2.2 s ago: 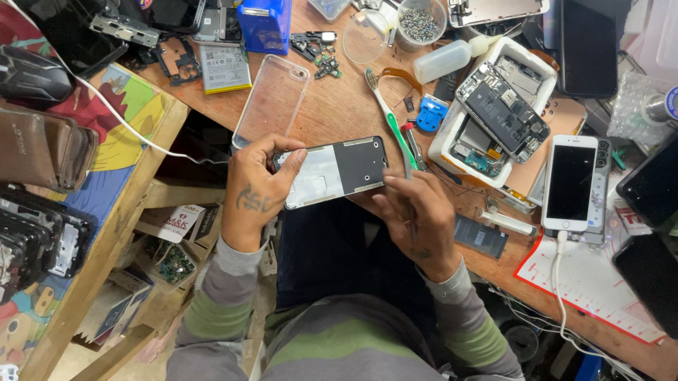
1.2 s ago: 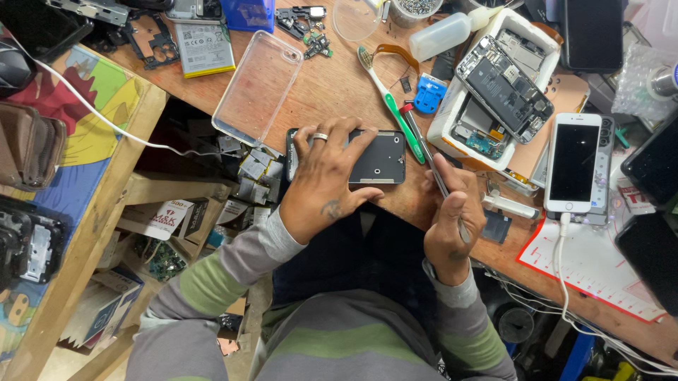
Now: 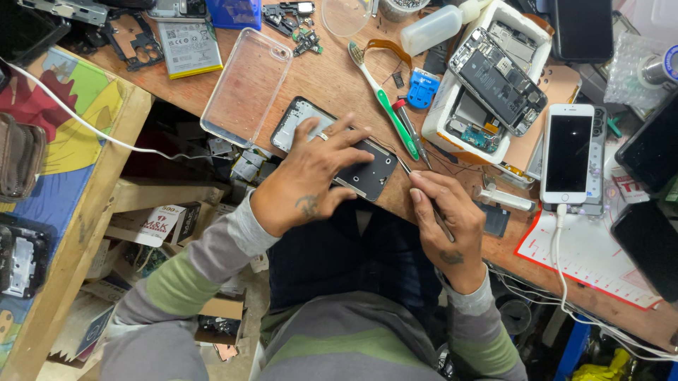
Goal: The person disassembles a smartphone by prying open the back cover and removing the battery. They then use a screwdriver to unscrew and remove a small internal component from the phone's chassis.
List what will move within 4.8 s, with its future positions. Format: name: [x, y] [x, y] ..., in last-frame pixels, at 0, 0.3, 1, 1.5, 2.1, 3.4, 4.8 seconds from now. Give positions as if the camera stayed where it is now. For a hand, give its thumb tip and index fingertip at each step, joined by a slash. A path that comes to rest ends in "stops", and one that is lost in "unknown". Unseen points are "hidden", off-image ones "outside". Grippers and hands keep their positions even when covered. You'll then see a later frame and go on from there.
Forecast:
metal tweezers: [427, 200] [424, 203] [422, 212] [418, 207] [419, 203] [382, 133] [363, 130]
left hand: [354, 198]/[372, 157] [390, 192]/[361, 143] [372, 195]/[364, 150] [371, 199]/[364, 152] [372, 200]/[360, 157] [378, 198]/[360, 159] [375, 203]/[356, 163]
right hand: [417, 189]/[417, 174] [417, 195]/[419, 179] [414, 198]/[411, 188] [407, 191]/[405, 179] [410, 194]/[408, 182] [357, 115]/[354, 100] [339, 114]/[335, 95]

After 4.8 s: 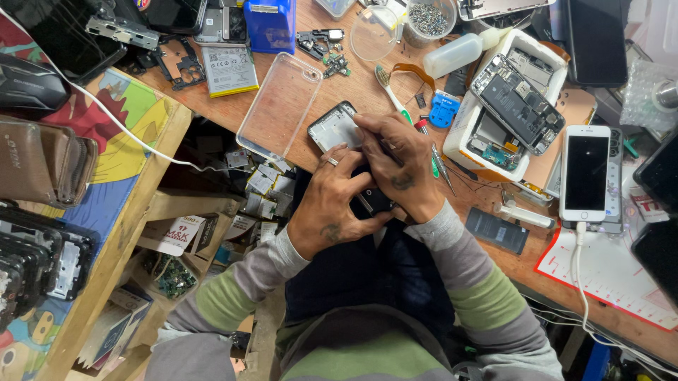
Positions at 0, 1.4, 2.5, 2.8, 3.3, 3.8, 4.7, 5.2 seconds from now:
smartphone chassis: [354, 159] [348, 157] [327, 158] [327, 158] [329, 154] [339, 153] [324, 125] [288, 125]
metal tweezers: [383, 148] hidden [403, 175] [391, 170] [401, 163] [379, 178] [402, 177] [383, 168]
phone battery with green pull tab: hidden hidden hidden hidden hidden hidden [331, 141] [300, 136]
left hand: [394, 217]/[376, 178] [388, 217]/[366, 180] [306, 173]/[303, 171] [288, 212]/[272, 231] [317, 201]/[312, 173] [341, 195]/[351, 179] [292, 92]/[296, 96] [241, 103]/[254, 105]
right hand: [361, 133]/[358, 115] [355, 129]/[352, 113] [396, 168]/[382, 161] [380, 163]/[372, 152] [379, 147]/[376, 136] [363, 177]/[371, 155] [379, 174]/[386, 144] [370, 182]/[372, 165]

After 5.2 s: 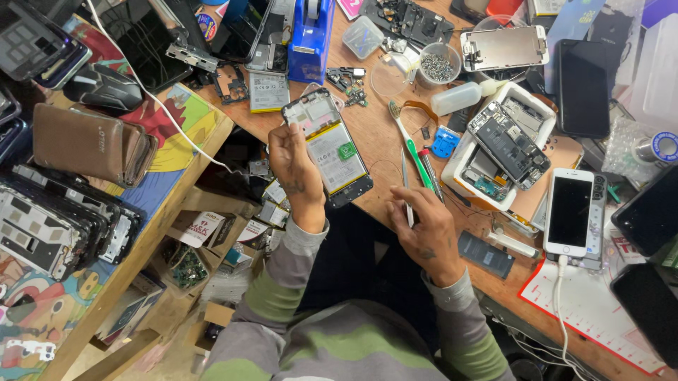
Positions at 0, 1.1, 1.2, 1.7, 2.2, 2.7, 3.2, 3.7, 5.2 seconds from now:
smartphone chassis: [327, 148] [359, 167] [360, 166] [364, 171] [368, 171] [362, 173] [359, 176] [365, 174] [343, 151]
metal tweezers: [407, 193] [401, 154] stops
phone battery with green pull tab: [336, 159] [364, 178] [365, 179] [370, 183] [374, 182] [371, 186] [368, 189] [375, 192] [317, 250]
left hand: [291, 127]/[301, 129] [330, 146]/[343, 150] [339, 154]/[353, 145] [341, 154]/[388, 157] [351, 160]/[384, 153] [361, 153]/[384, 162] [360, 161]/[383, 170] [352, 157]/[375, 148] [307, 115]/[327, 98]
right hand: [393, 204]/[397, 189] [378, 187]/[390, 170] [380, 185]/[390, 169] [387, 176]/[390, 171] [390, 180]/[396, 166] [396, 181]/[400, 171] [398, 187]/[401, 175] [396, 195]/[388, 179] [319, 251]/[314, 230]

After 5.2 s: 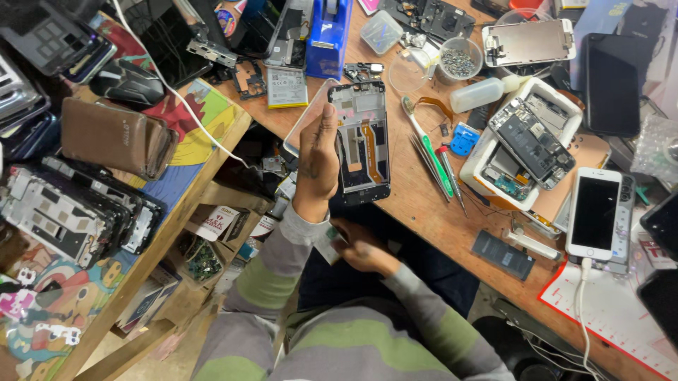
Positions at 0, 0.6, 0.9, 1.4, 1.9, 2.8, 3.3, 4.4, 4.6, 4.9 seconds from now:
smartphone chassis: [360, 143] [364, 139] [380, 149] [392, 155] [395, 150] [393, 157] stops
red-capped screwdriver: [449, 173] [449, 173] [449, 173] [452, 165] [467, 182] [436, 198] [424, 194] [425, 206] [429, 199] [427, 205]
left hand: [325, 106]/[345, 89] [330, 102]/[360, 106] [352, 114]/[381, 121] [384, 138]/[364, 100] [383, 151]/[381, 106] [408, 210]/[405, 188] stops
right hand: [332, 244]/[328, 223] [316, 235]/[317, 224] [398, 244]/[398, 225] [456, 191]/[455, 157] [461, 179]/[467, 169] [433, 190]/[465, 174] [424, 184]/[452, 166] [423, 193]/[441, 174] [436, 188]/[449, 166] [430, 191]/[446, 171]

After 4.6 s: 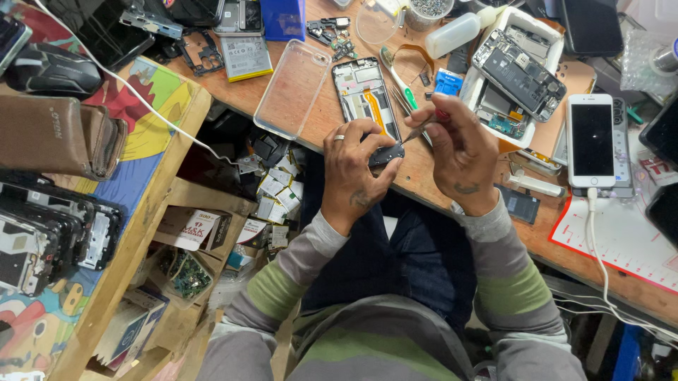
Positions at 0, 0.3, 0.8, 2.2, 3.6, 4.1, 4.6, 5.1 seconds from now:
red-capped screwdriver: [426, 124] [426, 129] [422, 129] [427, 122] [467, 112] [473, 125] [466, 122] [438, 133]
left hand: [400, 161]/[391, 144] [400, 161]/[390, 145] [401, 160]/[389, 145] [384, 139]/[392, 130] [406, 134]/[404, 134] outside [415, 28]/[417, 27] [404, 166]/[409, 129]
right hand: [426, 128]/[435, 100] [419, 134]/[433, 106] [414, 130]/[426, 104] [414, 128]/[441, 93] [471, 113]/[514, 89] [475, 127]/[522, 103] [468, 125]/[508, 100] [431, 138]/[463, 114]

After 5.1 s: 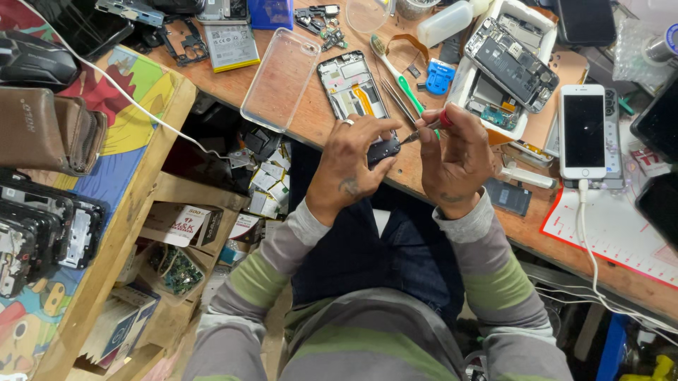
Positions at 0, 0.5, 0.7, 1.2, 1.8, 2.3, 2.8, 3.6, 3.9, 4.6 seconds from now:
smartphone chassis: [358, 109] [357, 109] [358, 108] [357, 109] [358, 109] [359, 109] [359, 110] [366, 99] [367, 102] [378, 110]
red-capped screwdriver: [428, 127] [420, 129] [419, 127] [420, 128] [424, 131] [426, 127] [431, 122] [457, 118] [457, 119] [451, 115]
left hand: [394, 161]/[399, 123] [392, 158]/[399, 122] [392, 158]/[400, 124] [391, 158]/[399, 124] [390, 159]/[400, 126] [392, 157]/[400, 126] [392, 156]/[399, 126] [392, 130]/[393, 123] [393, 123]/[395, 118] [384, 106]/[385, 100]
right hand: [421, 132]/[453, 106] [404, 139]/[434, 112] [401, 136]/[428, 108] [419, 132]/[437, 100] [413, 136]/[439, 109] [419, 133]/[444, 103] [422, 130]/[460, 96] [452, 122]/[501, 98] [448, 124]/[500, 95] [432, 125]/[471, 97]

